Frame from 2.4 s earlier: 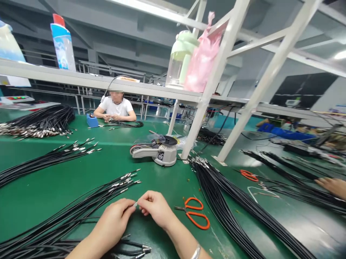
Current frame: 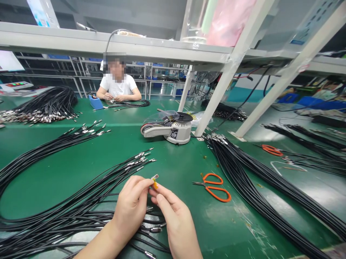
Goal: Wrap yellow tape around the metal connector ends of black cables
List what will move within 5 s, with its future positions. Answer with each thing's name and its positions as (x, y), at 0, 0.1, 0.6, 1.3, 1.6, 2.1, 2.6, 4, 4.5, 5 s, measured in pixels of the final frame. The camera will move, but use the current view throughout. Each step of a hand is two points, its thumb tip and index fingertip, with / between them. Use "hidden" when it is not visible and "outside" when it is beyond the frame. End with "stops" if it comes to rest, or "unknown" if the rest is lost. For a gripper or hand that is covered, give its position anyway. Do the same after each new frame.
black cable with metal connector: (154, 178) (153, 179) (154, 178) (152, 178) (154, 179) (153, 182) (153, 182) (160, 199) (167, 221) (157, 223)
piece of yellow tape: (155, 185) (155, 185) (155, 184) (151, 180) (153, 181) (152, 183) (152, 183) (158, 200) (160, 211) (161, 223)
left hand: (147, 185)/(156, 184) (147, 185)/(156, 183) (147, 185)/(155, 179) (147, 183)/(152, 183) (148, 185)/(153, 184) (151, 183)/(151, 190) (153, 183)/(149, 193) (159, 201)/(154, 209) (166, 215)/(165, 228) (147, 222)/(151, 228)
right hand: (157, 193)/(152, 183) (157, 193)/(152, 182) (156, 192)/(152, 181) (163, 190)/(158, 182) (152, 183)/(152, 188) (155, 187)/(154, 192) (154, 185)/(153, 192) (164, 199)/(166, 207) (168, 219)/(169, 225) (168, 221)/(169, 228)

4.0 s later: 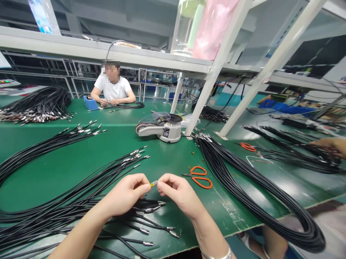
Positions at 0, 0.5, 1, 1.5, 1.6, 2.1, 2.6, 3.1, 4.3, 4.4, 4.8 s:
black cable with metal connector: (154, 183) (159, 200) (151, 204) (153, 206) (154, 207) (155, 209) (156, 209) (140, 183) hidden hidden hidden
black cable with metal connector: hidden hidden hidden hidden hidden hidden hidden (157, 218) hidden hidden (143, 174)
piece of yellow tape: (152, 185) (153, 194) (154, 203) (155, 206) (155, 206) hidden hidden hidden hidden hidden hidden
piece of yellow tape: hidden hidden hidden hidden hidden hidden hidden hidden (181, 117) (183, 118) (151, 181)
left hand: (152, 185)/(149, 193) (158, 196)/(157, 206) (142, 203)/(145, 209) (150, 206)/(149, 215) (151, 207)/(150, 216) (154, 212)/(151, 218) (154, 209)/(155, 218) (141, 183)/(142, 187) unknown
right hand: (157, 183)/(158, 190) (160, 198)/(161, 203) (159, 201)/(160, 207) (160, 204)/(161, 210) (159, 204)/(161, 211) (158, 205)/(160, 212) (159, 208)/(160, 216) (164, 217)/(165, 226) (187, 113)/(186, 114) (187, 114)/(185, 116) (155, 186)/(151, 180)

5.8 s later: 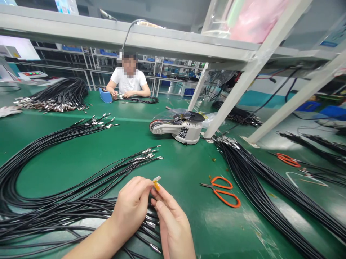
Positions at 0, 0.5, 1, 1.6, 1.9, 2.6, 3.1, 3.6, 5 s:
left hand: (149, 186)/(155, 189) (148, 186)/(158, 181) (149, 184)/(155, 183) (149, 184)/(154, 184) (150, 184)/(152, 190) (155, 184)/(149, 196) (152, 185)/(154, 188) (150, 186)/(156, 185) (149, 188)/(160, 186)
right hand: (159, 198)/(157, 185) (157, 198)/(155, 184) (166, 196)/(162, 184) (156, 184)/(155, 191) (156, 187)/(155, 191) stops

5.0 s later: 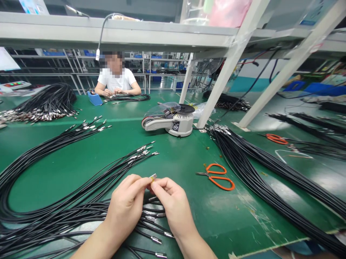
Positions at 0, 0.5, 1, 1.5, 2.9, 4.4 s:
black cable with metal connector: (152, 177) (150, 175) (150, 174) (150, 179) (150, 186) (158, 199)
piece of yellow tape: (152, 180) (150, 180) (149, 177) (148, 181) (148, 187) (159, 199)
left hand: (144, 184)/(154, 180) (143, 181)/(149, 179) (144, 181)/(148, 180) (146, 180)/(146, 189) (148, 187)/(146, 198) (150, 188)/(155, 185)
right hand: (151, 182)/(151, 188) (151, 182)/(147, 183) (152, 179)/(150, 183) (150, 183)/(149, 187) (150, 188)/(150, 194) (164, 195)/(167, 203)

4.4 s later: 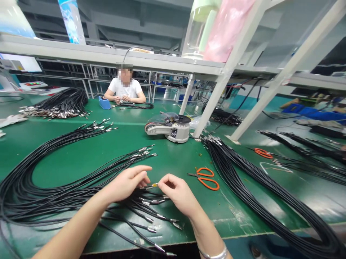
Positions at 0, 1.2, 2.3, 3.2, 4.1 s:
black cable with metal connector: (154, 186) (155, 193) (157, 192) (141, 142) (157, 162)
piece of yellow tape: (155, 186) (156, 193) hidden hidden hidden
left hand: (148, 175)/(153, 176) (152, 193)/(152, 199) (157, 192)/(158, 199) (124, 177)/(131, 177) (141, 174)/(144, 176)
right hand: (159, 183)/(161, 189) (159, 189)/(159, 196) (159, 191)/(160, 196) (145, 150)/(142, 146) (163, 158)/(161, 161)

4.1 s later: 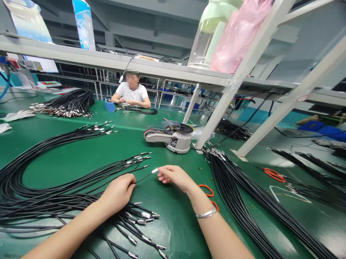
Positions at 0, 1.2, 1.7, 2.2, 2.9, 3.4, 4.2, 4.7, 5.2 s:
black cable with metal connector: (152, 173) (146, 166) stops
piece of yellow tape: hidden hidden hidden (196, 135) (156, 188) (156, 187) (156, 186) stops
left hand: (133, 184)/(135, 187) (157, 185)/(160, 184) unknown
right hand: (159, 168)/(156, 172) (182, 140)/(180, 143) unknown

